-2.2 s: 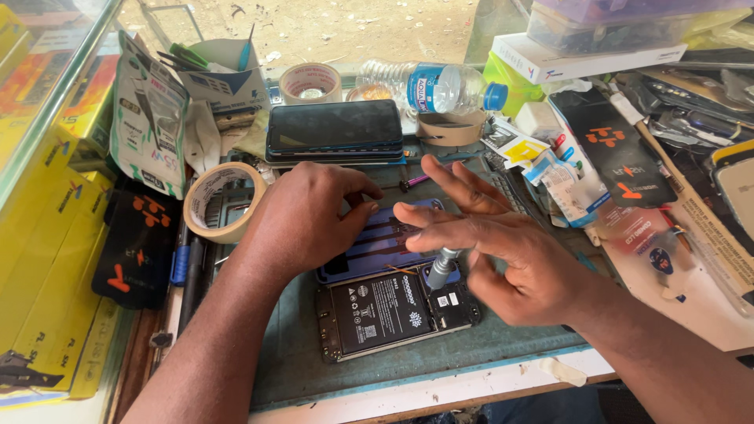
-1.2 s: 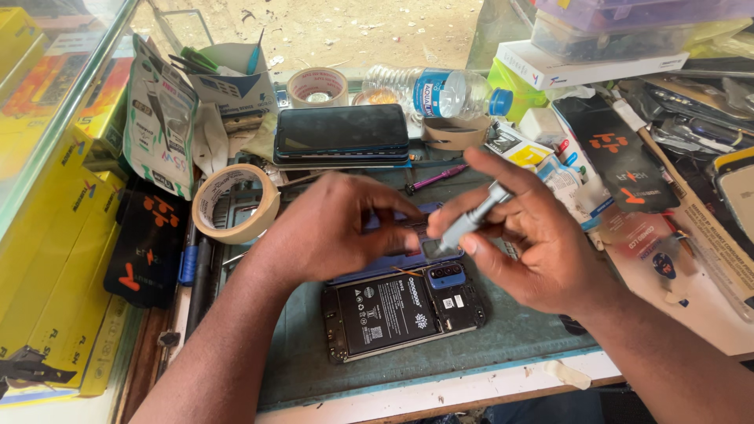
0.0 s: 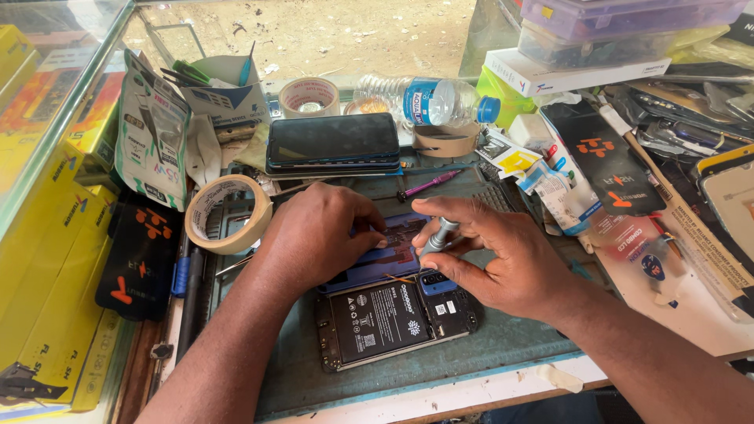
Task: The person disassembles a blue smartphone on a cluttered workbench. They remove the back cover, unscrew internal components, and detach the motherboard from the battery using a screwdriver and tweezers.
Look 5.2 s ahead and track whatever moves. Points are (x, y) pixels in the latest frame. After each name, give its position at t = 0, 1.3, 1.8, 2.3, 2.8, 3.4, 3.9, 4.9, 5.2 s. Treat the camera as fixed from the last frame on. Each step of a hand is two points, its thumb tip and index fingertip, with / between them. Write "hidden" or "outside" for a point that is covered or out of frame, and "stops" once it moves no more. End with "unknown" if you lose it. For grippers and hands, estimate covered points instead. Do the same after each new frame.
gray precision screwdriver: (437, 241) (431, 240) (432, 242) (432, 245) (432, 245) (434, 242) (445, 217) (468, 222) (463, 227)
left hand: (374, 243)/(375, 229) (378, 223)/(373, 216) (377, 224)/(372, 217) (375, 224)/(371, 217) (374, 224)/(369, 216) (374, 224)/(369, 214) (399, 253)/(401, 235) (384, 244)/(385, 229) (388, 243)/(386, 227)
right hand: (431, 265)/(419, 203) (457, 246)/(405, 210) (462, 240)/(404, 206) (459, 244)/(407, 211) (450, 253)/(410, 211) (421, 273)/(411, 197) (449, 234)/(447, 157) (455, 240)/(450, 186) (450, 247)/(441, 192)

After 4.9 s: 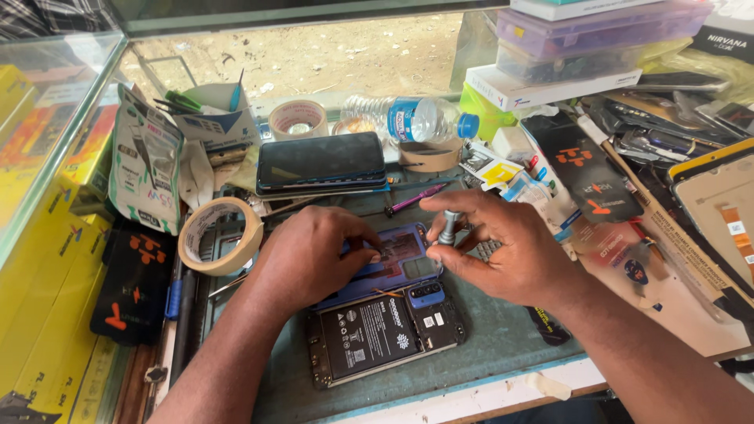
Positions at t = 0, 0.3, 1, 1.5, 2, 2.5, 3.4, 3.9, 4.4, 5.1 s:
gray precision screwdriver: (447, 236) (442, 241) (442, 242) (442, 251) (441, 242) (439, 237) (440, 244) (438, 227) (436, 236) (437, 241)
left hand: (370, 260)/(371, 245) (373, 259)/(372, 243) (373, 260)/(374, 243) (372, 259)/(373, 242) (372, 259)/(373, 242) (370, 259)/(371, 241) (369, 259)/(370, 240) (399, 281)/(401, 251) (377, 261)/(363, 252) (376, 255)/(359, 244)
right hand: (436, 254)/(426, 202) (431, 260)/(419, 208) (429, 262)/(421, 212) (435, 266)/(416, 231) (437, 257)/(410, 212) (438, 253)/(410, 202) (439, 260)/(413, 209) (441, 244)/(435, 182) (424, 257)/(412, 203) (424, 261)/(410, 208)

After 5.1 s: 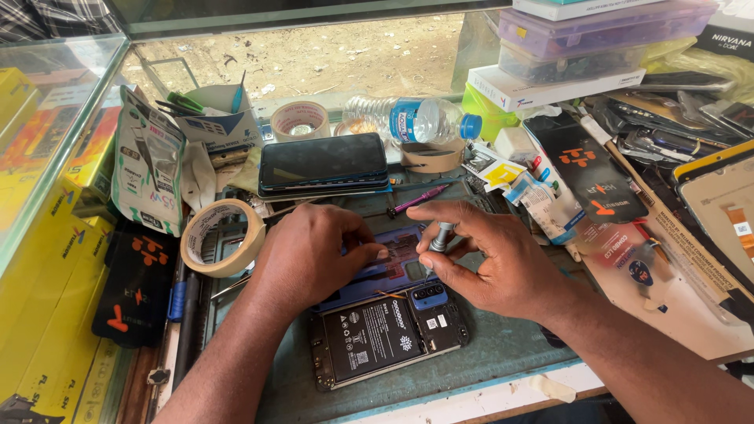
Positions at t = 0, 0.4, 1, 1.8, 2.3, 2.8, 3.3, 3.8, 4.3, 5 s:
gray precision screwdriver: (439, 243) (439, 247) (432, 258) (430, 246) (432, 247) (432, 246) (432, 248) (436, 237) (432, 232) (447, 262)
left hand: (379, 256)/(362, 245) (375, 252)/(361, 243) (373, 255)/(365, 244) (371, 245)/(364, 245) (369, 241)/(364, 242) (370, 243)/(365, 243) (373, 244)/(366, 245) (377, 250)/(372, 246) (398, 279)/(402, 268) (362, 262)/(366, 251)
right hand: (426, 262)/(413, 210) (416, 276)/(415, 219) (427, 280)/(399, 231) (422, 265)/(403, 213) (432, 262)/(406, 219) (434, 262)/(405, 214) (433, 261)/(404, 215) (430, 260)/(411, 193) (438, 242)/(435, 190) (436, 288)/(420, 237)

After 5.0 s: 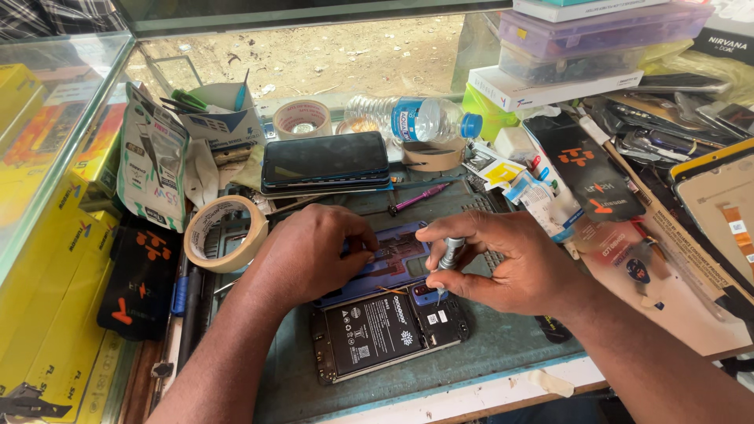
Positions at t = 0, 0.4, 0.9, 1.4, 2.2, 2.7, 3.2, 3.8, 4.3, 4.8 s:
gray precision screwdriver: (448, 259) (446, 263) (439, 269) (436, 270) (440, 268) (437, 271) (441, 275) (440, 274) (436, 265) (444, 245)
left hand: (363, 260)/(368, 249) (361, 255)/(370, 244) (360, 252)/(369, 241) (360, 252)/(369, 240) (361, 253)/(368, 242) (361, 254)/(369, 242) (363, 253)/(370, 242) (363, 253)/(370, 242) (365, 254)/(371, 243) (404, 294)/(406, 271)
right hand: (437, 285)/(422, 234) (431, 289)/(422, 240) (433, 292)/(408, 250) (458, 284)/(404, 240) (445, 285)/(411, 242) (454, 284)/(410, 244) (446, 270)/(407, 254) (461, 274)/(409, 256) (432, 291)/(400, 228) (451, 263)/(436, 191)

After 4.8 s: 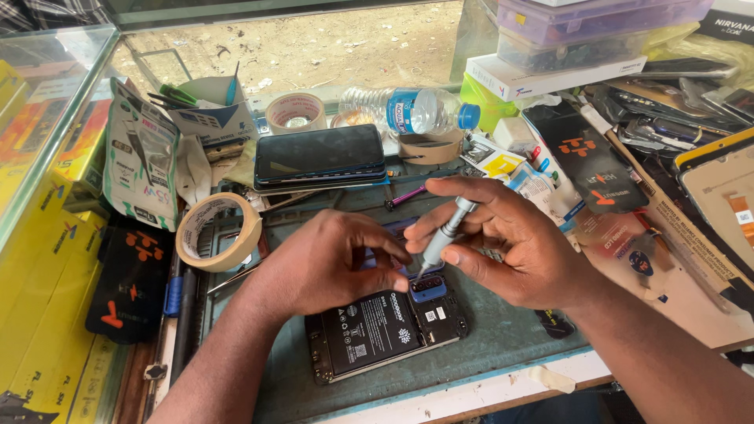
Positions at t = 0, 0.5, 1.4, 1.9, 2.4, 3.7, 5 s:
gray precision screwdriver: (442, 239) (465, 264) (461, 282) (462, 277) (462, 296) (477, 286) (474, 282)
left hand: (402, 290)/(404, 266) (373, 262)/(373, 250) (364, 256)/(363, 247) (363, 258)/(364, 248) (364, 259)/(364, 249) (361, 248)/(371, 235) (361, 251)/(372, 238)
right hand: (449, 258)/(433, 184) (455, 293)/(433, 233) (456, 317)/(440, 278) (449, 318)/(446, 263) (466, 321)/(435, 286) (490, 280)/(451, 258) (480, 293)/(453, 245)

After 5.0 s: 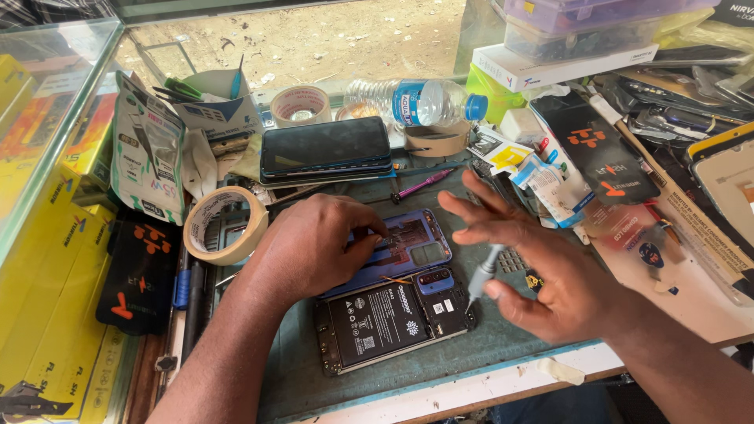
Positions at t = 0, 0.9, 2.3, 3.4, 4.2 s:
gray precision screwdriver: (483, 274) (485, 283) (483, 248) (516, 243) (508, 254)
left hand: (368, 245)/(379, 232) (370, 244)/(379, 233) (426, 290)/(432, 279) (361, 221)/(359, 213) (337, 210)/(327, 208)
right hand: (489, 286)/(462, 237) (506, 277)/(453, 249) (499, 260)/(522, 222) (494, 236)/(502, 216) (532, 186)/(532, 182)

